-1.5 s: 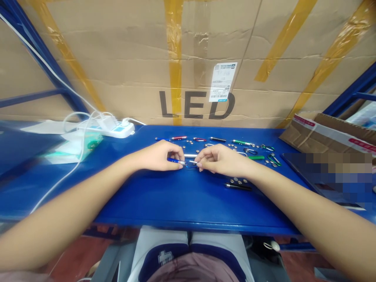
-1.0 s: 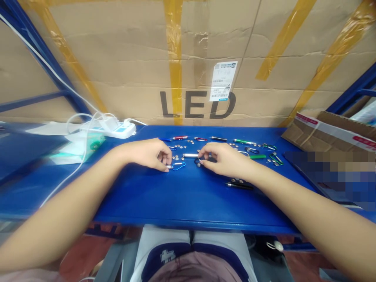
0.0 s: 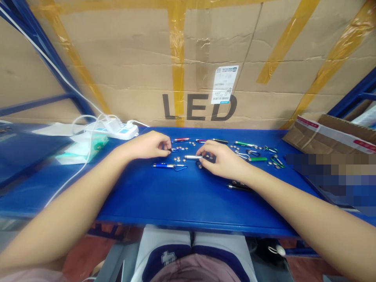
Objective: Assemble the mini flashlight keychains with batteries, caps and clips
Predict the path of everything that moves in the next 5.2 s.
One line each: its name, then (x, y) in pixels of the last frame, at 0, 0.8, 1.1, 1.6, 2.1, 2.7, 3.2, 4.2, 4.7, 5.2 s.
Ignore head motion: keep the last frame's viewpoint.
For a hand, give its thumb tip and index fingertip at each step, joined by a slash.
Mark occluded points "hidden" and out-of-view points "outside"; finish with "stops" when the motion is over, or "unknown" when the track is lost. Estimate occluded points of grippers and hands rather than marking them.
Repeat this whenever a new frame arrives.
black mini flashlight body: (164, 147) (173, 135) (171, 132) (170, 131) (175, 138) (175, 138) (176, 138) (179, 142) (181, 145) (182, 145)
left hand: (168, 153)/(169, 151) (178, 140)/(176, 135) (175, 130)/(171, 127) (173, 128)/(169, 126) (179, 142)/(179, 136) (180, 138)/(183, 132) (180, 141)/(184, 135) (184, 148)/(184, 139) (187, 152)/(187, 143) (188, 154)/(187, 140)
right hand: (202, 160)/(197, 158) (191, 160)/(184, 158) (189, 140)/(183, 137) (187, 159)/(182, 159) (186, 158)/(185, 163) (192, 156)/(187, 157) (190, 154)/(191, 157) (190, 137)/(194, 136) (189, 138)/(190, 135) (184, 144)/(185, 141)

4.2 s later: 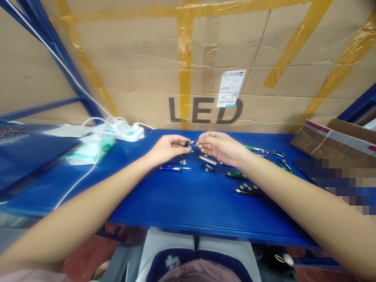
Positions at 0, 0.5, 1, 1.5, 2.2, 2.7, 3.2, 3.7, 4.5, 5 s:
black mini flashlight body: (186, 145) (188, 148) (189, 148) (187, 150) (187, 149) (189, 149) (187, 148) (189, 152) (188, 147) (187, 147)
small silver button battery: (197, 144) (194, 144) (193, 145) (192, 146) (192, 146) (193, 148) (192, 148) (193, 155) (193, 147) (193, 145)
left hand: (191, 151)/(191, 142) (194, 156)/(194, 146) (196, 157)/(194, 143) (196, 158)/(194, 144) (195, 157)/(194, 144) (193, 156)/(192, 142) (189, 151)/(192, 141) (187, 148)/(194, 149) (193, 151)/(192, 148) (193, 152)/(191, 147)
right hand: (197, 141)/(201, 140) (197, 141)/(197, 138) (192, 148)/(193, 144) (191, 149)/(191, 146) (191, 151)/(191, 147) (194, 153)/(192, 145) (197, 148)/(194, 145) (195, 152)/(189, 150) (197, 142)/(196, 140) (194, 144)/(194, 141)

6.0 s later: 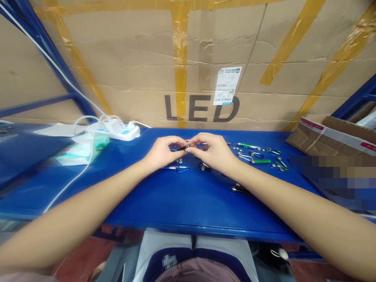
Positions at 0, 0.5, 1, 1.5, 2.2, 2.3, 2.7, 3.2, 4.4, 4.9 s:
black mini flashlight body: (183, 148) (182, 150) (182, 149) (183, 149) (185, 150) (186, 150) (187, 151) (188, 147) (186, 143) (185, 139)
small silver button battery: (187, 146) (187, 147) (187, 147) (187, 148) hidden hidden hidden hidden (196, 150) (192, 137)
left hand: (189, 151)/(188, 146) (190, 153)/(189, 149) (187, 154)/(188, 148) (189, 153)/(188, 148) (186, 150)/(190, 151) (187, 151)/(193, 152) (182, 152)/(195, 149) (189, 149)/(191, 137) (187, 146)/(189, 142) (186, 143)/(185, 138)
right hand: (189, 149)/(188, 147) (190, 151)/(189, 152) (188, 154)/(185, 149) (192, 151)/(189, 150) (190, 151)/(182, 148) (190, 152)/(182, 148) (190, 149)/(186, 146) (190, 152)/(186, 149) (193, 148)/(187, 145) (199, 137)/(196, 133)

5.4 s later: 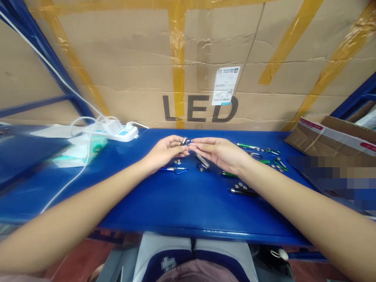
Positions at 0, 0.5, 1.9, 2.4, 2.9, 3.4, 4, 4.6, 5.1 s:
black mini flashlight body: (184, 143) (178, 146) (183, 150) (185, 150) (184, 150) (185, 150) (187, 150) (188, 141) (183, 144)
left hand: (188, 147)/(187, 143) (193, 148)/(188, 153) (194, 153)/(196, 149) (194, 156)/(196, 150) (193, 157)/(195, 150) (190, 159)/(195, 155) (189, 155)/(192, 152) (187, 142)/(189, 138) (186, 138)/(188, 146)
right hand: (197, 145)/(193, 141) (192, 152)/(185, 134) (193, 146)/(189, 144) (190, 152)/(186, 145) (189, 157)/(188, 138) (193, 151)/(186, 154) (194, 154)/(189, 151) (196, 142)/(196, 145) (198, 144)/(194, 142)

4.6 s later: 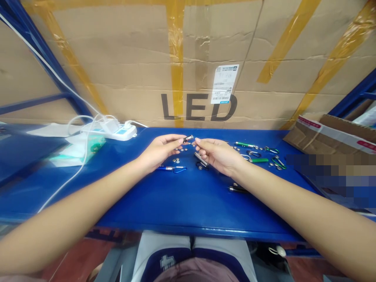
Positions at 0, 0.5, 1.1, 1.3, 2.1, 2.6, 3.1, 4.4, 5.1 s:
black mini flashlight body: (186, 139) (181, 142) (173, 144) (173, 145) (186, 145) (177, 142) (175, 139) (170, 138) (176, 147)
left hand: (185, 141)/(187, 137) (184, 136)/(186, 145) (179, 128)/(177, 144) (180, 131)/(177, 144) (188, 142)/(186, 155) (190, 144)/(188, 149) (184, 137)/(184, 145) (182, 137)/(184, 142) (192, 145)/(189, 154)
right hand: (194, 140)/(194, 143) (197, 142)/(192, 140) (192, 156)/(188, 152) (191, 161)/(189, 159) (194, 143)/(193, 144) (191, 146)/(187, 146) (173, 185)/(162, 173) (187, 141)/(186, 135) (192, 150)/(182, 147)

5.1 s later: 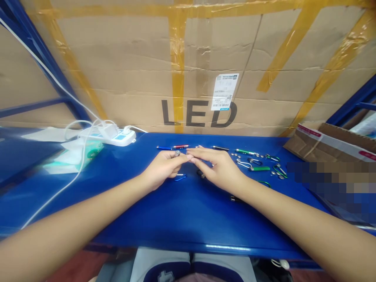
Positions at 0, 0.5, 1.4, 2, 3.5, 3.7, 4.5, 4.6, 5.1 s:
black mini flashlight body: (177, 155) (178, 156) (187, 156) (184, 161) (183, 163) (184, 163) (175, 145) stops
left hand: (193, 154)/(189, 163) (193, 158)/(185, 169) (193, 162)/(198, 157) (196, 167)/(192, 162) (188, 166)/(190, 163) (191, 166)/(191, 163) (183, 149)/(177, 145) (182, 147)/(175, 144) (180, 147)/(175, 144)
right hand: (193, 159)/(183, 156) (194, 161)/(191, 161) (197, 156)/(194, 154) (195, 163)/(190, 160) (195, 167)/(192, 169) (197, 163)/(194, 165) (180, 166)/(174, 167) (180, 166)/(174, 168) (184, 165)/(179, 167)

